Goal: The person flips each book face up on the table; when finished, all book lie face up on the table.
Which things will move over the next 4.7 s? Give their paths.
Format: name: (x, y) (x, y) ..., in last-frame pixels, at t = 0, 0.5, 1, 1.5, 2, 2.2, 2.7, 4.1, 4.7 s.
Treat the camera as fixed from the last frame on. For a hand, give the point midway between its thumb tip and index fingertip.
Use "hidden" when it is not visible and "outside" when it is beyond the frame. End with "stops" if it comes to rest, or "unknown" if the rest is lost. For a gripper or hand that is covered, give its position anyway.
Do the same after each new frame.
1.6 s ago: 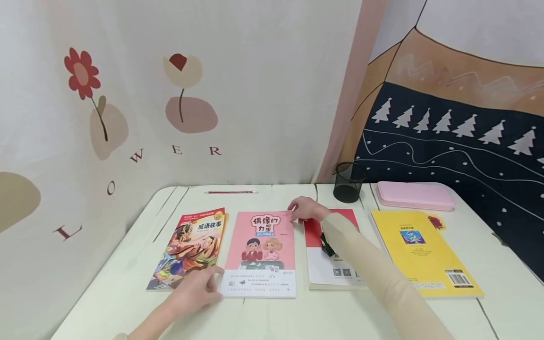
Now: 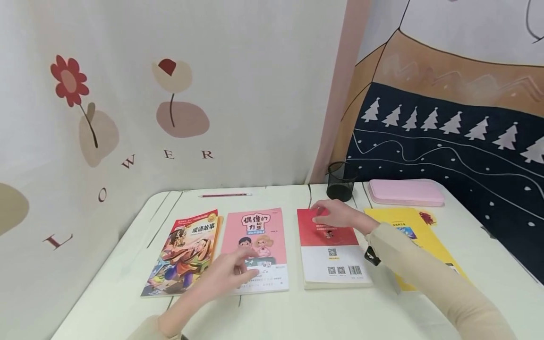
red and white book: (332, 246) (332, 246) (332, 246) (332, 246) (332, 246) (331, 246) (332, 246) (330, 235) (335, 231)
left hand: (251, 267) (275, 271) (282, 259) (288, 259) (295, 266) (296, 269) (296, 270) (290, 266) (294, 261)
right hand: (305, 217) (327, 221) (338, 217) (335, 214) (335, 213) (333, 213) (335, 213) (346, 192) (352, 190)

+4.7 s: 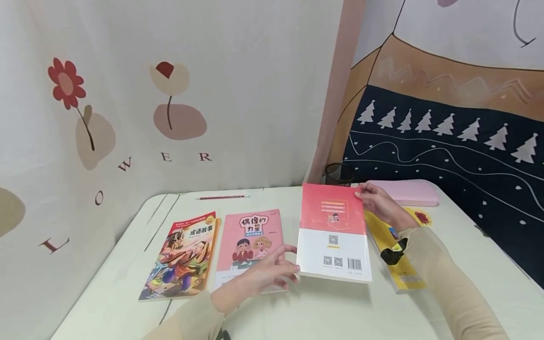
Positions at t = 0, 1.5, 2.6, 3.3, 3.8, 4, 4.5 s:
left hand: (293, 262) (295, 255) (297, 257) (305, 269) stops
right hand: (349, 191) (353, 187) (349, 177) (347, 177) (348, 174) (345, 175) (341, 177)

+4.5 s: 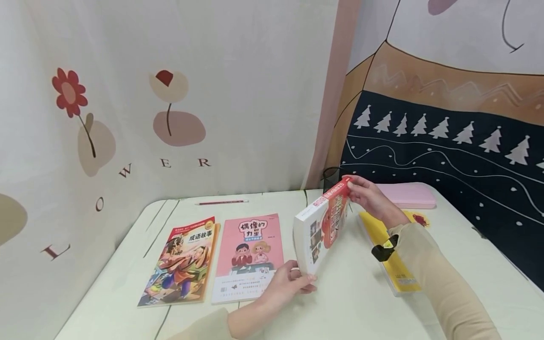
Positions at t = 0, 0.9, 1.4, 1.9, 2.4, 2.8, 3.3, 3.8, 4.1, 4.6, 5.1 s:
red and white book: (324, 226) (321, 236) (322, 238) (321, 243) (325, 249) stops
left hand: (304, 271) (304, 277) (307, 281) (319, 291) (339, 303) (340, 309) (323, 289) (289, 260) (286, 263) (287, 268) (289, 274)
right hand: (339, 180) (331, 189) (327, 193) (318, 199) (307, 205) (304, 211) (319, 205) (344, 215) (344, 222) (336, 221) (329, 217)

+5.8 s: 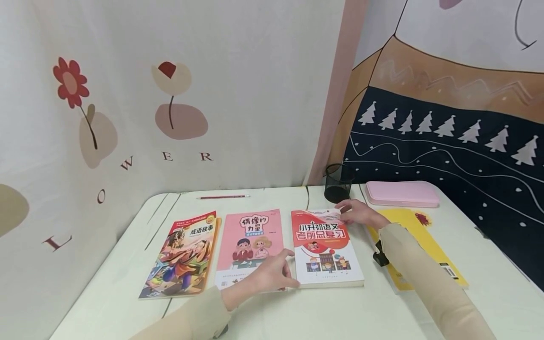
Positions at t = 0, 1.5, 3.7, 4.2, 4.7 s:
left hand: (291, 271) (317, 257) (390, 287) (400, 289) (401, 294)
right hand: (330, 213) (398, 206) unknown

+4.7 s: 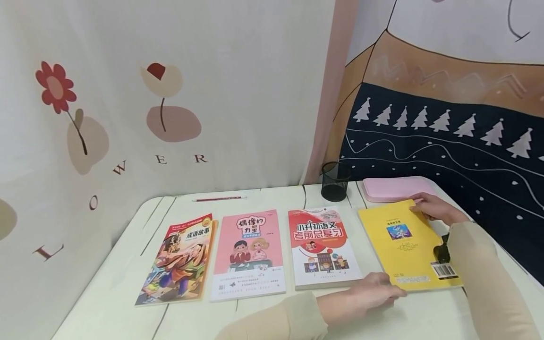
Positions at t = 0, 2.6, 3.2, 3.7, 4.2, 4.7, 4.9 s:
yellow book: (408, 244) (405, 234) (405, 231) (404, 228) (405, 226) (408, 223) (410, 221)
left hand: (400, 293) (375, 265) (364, 256) (356, 248) (359, 252) (363, 252) (366, 254)

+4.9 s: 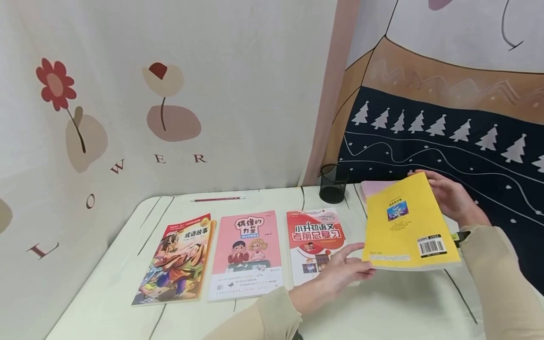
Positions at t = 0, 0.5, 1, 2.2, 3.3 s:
yellow book: (407, 223) (411, 224) (403, 218) (393, 220) (396, 230)
left hand: (364, 255) (373, 265) (371, 263) (370, 261) (367, 259)
right hand: (414, 177) (414, 177) (416, 170) (414, 176) (414, 190)

